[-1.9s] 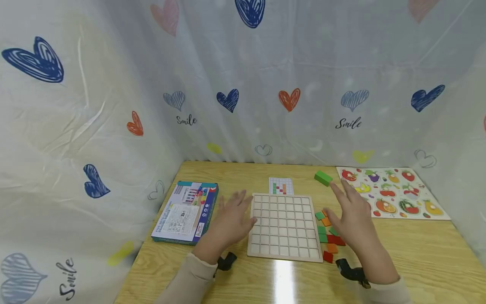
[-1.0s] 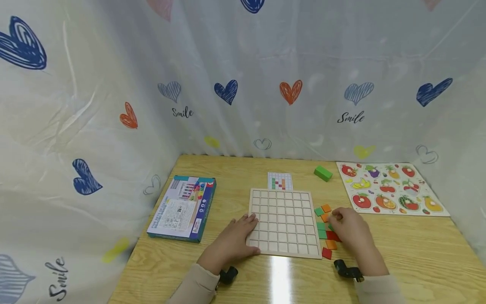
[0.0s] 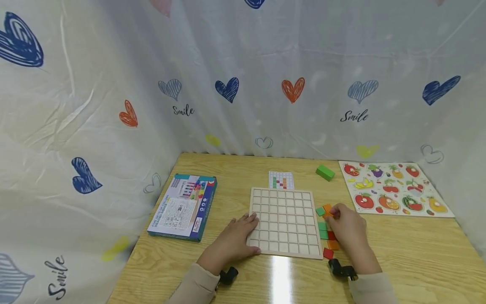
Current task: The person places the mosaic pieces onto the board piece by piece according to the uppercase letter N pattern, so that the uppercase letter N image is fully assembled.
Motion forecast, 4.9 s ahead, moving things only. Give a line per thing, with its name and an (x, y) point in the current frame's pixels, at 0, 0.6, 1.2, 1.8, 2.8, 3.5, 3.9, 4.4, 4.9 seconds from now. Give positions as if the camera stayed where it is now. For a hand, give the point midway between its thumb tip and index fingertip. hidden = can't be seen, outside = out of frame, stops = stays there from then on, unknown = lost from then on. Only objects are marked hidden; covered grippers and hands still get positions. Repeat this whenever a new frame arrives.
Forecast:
orange square tile: (328, 215) (294, 205) (291, 209) stops
orange square tile: (327, 208) (327, 208) (327, 208) (327, 208) (328, 208) (331, 208) (326, 203) (292, 217) (291, 219)
right hand: (327, 217) (295, 203) (290, 207) (290, 209) (327, 205) (329, 210) (322, 206) (293, 216) (292, 217)

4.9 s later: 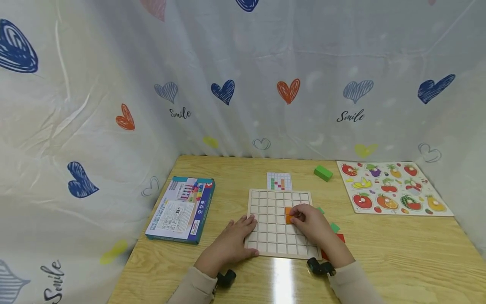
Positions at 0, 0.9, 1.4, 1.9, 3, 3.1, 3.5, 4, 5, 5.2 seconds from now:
orange square tile: (331, 245) (331, 245) (331, 245) (330, 245) (326, 232) (321, 229) (293, 225) (290, 228) stops
right hand: (289, 218) (300, 212) (331, 230) (326, 249) (325, 229) (320, 226) (291, 223) (288, 227) (290, 227) (302, 228)

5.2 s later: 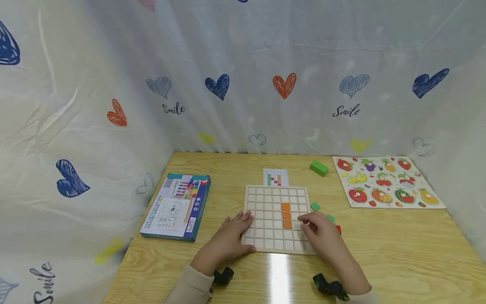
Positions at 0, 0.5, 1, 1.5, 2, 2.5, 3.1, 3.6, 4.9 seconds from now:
red square tile: (323, 249) (323, 249) (323, 246) (310, 233) (288, 233) stops
right hand: (299, 223) (323, 249) (319, 248) (309, 233) (287, 233) (287, 233) (287, 237) (318, 225) (321, 230)

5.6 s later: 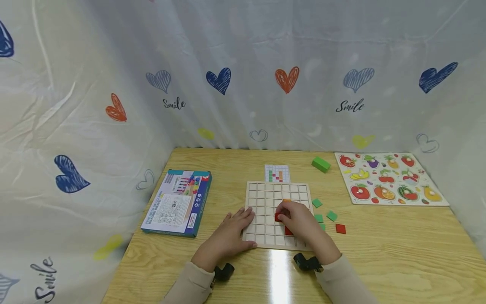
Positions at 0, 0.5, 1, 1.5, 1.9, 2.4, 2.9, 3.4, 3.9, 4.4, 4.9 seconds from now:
red square tile: (340, 229) (340, 229) (340, 229) (339, 228) (342, 227) (347, 223) (284, 204) (270, 209) stops
right hand: (276, 217) (275, 220) (293, 212) (339, 222) (338, 228) (342, 223) (283, 203) (267, 209) (269, 213) (273, 211) (336, 212)

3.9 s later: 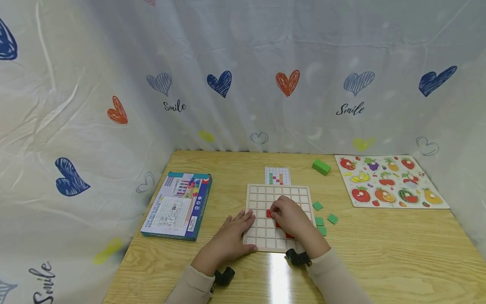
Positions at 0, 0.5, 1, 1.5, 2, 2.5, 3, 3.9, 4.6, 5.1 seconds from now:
green square tile: (333, 219) (333, 219) (333, 219) (333, 219) (323, 214) (268, 200) (261, 204) stops
right hand: (270, 215) (273, 214) (337, 214) (334, 221) (324, 213) (268, 198) (260, 203) (280, 191) (317, 204) (315, 205)

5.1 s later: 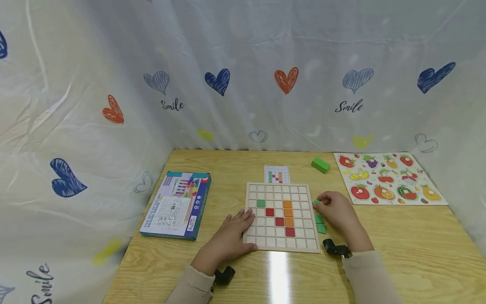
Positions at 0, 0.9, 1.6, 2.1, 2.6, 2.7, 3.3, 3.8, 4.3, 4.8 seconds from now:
green square tile: (316, 203) (307, 197) (259, 209) stops
green square tile: (319, 220) (319, 220) (319, 220) (319, 220) (319, 220) (319, 220) (319, 220) (319, 220) (319, 219) (320, 209)
right hand: (315, 203) (307, 196) (257, 208) (259, 211) (259, 213) (259, 213) (261, 211) (318, 212) (318, 219) (319, 209)

